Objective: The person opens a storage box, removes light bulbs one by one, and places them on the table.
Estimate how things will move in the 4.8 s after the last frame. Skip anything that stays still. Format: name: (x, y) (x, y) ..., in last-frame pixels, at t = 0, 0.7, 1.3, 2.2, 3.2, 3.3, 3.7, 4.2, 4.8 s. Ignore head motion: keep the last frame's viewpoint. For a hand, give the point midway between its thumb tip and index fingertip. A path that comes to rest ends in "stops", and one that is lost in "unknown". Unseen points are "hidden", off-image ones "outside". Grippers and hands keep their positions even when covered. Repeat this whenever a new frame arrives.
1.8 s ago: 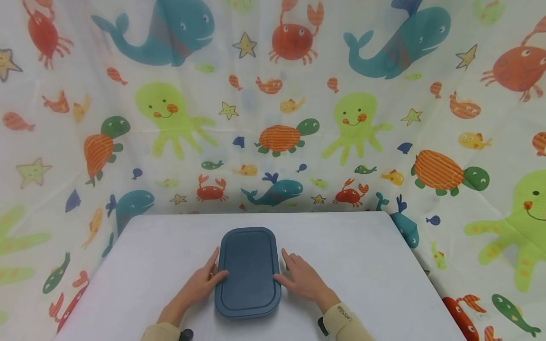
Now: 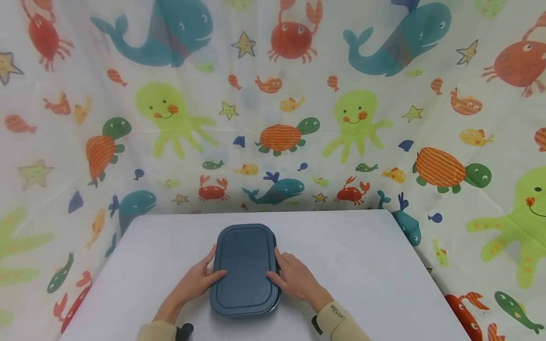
dark blue box lid: (245, 268) (238, 263) (228, 263) (202, 272) (175, 293) stops
left hand: (216, 260) (208, 258) (199, 259) (173, 269) (145, 284) (144, 287) (149, 289) (155, 278) (210, 262)
right hand: (266, 262) (259, 253) (250, 255) (225, 261) (200, 278) (201, 277) (210, 273) (224, 268) (245, 260)

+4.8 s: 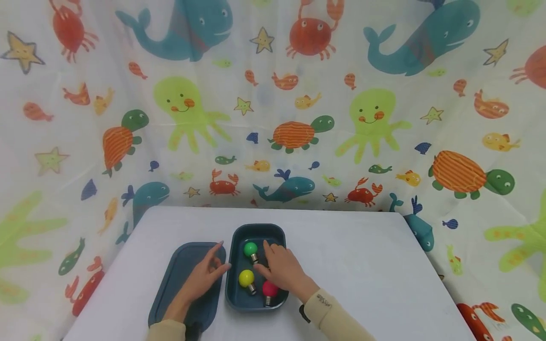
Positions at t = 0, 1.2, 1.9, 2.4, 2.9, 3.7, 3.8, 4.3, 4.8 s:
orange light bulb: (272, 254) (272, 254) (269, 255) (269, 254) (277, 242) (311, 249) (309, 249) (306, 251) (305, 256)
left hand: (220, 255) (233, 256) stops
right hand: (255, 256) (268, 263) (269, 264) (269, 262) (272, 250) (308, 254) (306, 254) (303, 256) (300, 249)

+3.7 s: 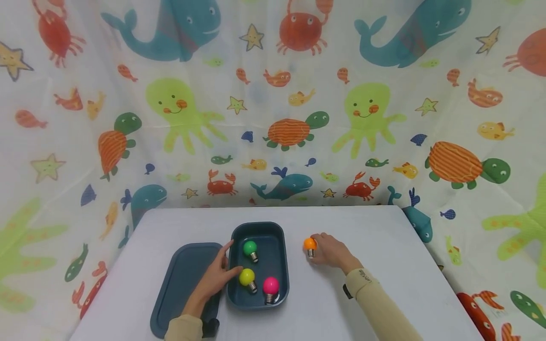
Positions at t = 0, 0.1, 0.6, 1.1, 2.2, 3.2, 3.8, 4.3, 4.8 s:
right hand: (306, 251) (305, 251) (302, 253) (298, 246) (255, 260) (251, 262) (251, 262) (251, 263) (254, 259)

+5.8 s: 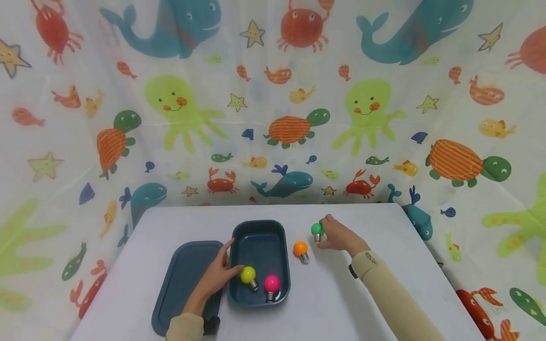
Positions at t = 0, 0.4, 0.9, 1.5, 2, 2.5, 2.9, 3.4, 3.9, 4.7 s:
green light bulb: (317, 231) (318, 245) (318, 247) stops
yellow light bulb: (249, 277) (249, 277) (249, 277) (249, 277) (249, 277) (246, 276) (245, 277) (247, 271) (276, 232) (336, 244)
right hand: (313, 236) (316, 249) (314, 250) (288, 241) (252, 273) (246, 282) (246, 282) (247, 275) (275, 237) (335, 249)

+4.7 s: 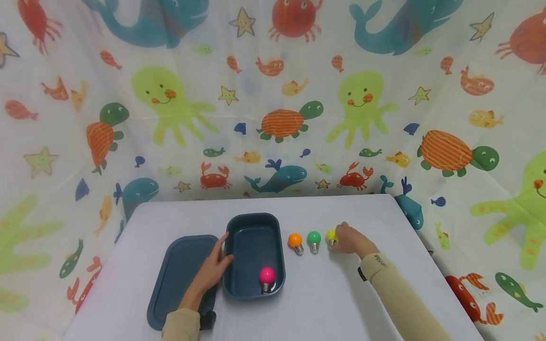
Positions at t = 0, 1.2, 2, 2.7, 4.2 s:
pink light bulb: (267, 278) (267, 278) (267, 278) (268, 282) (339, 224)
right hand: (331, 242) (292, 229) (263, 269) (263, 284) (330, 227)

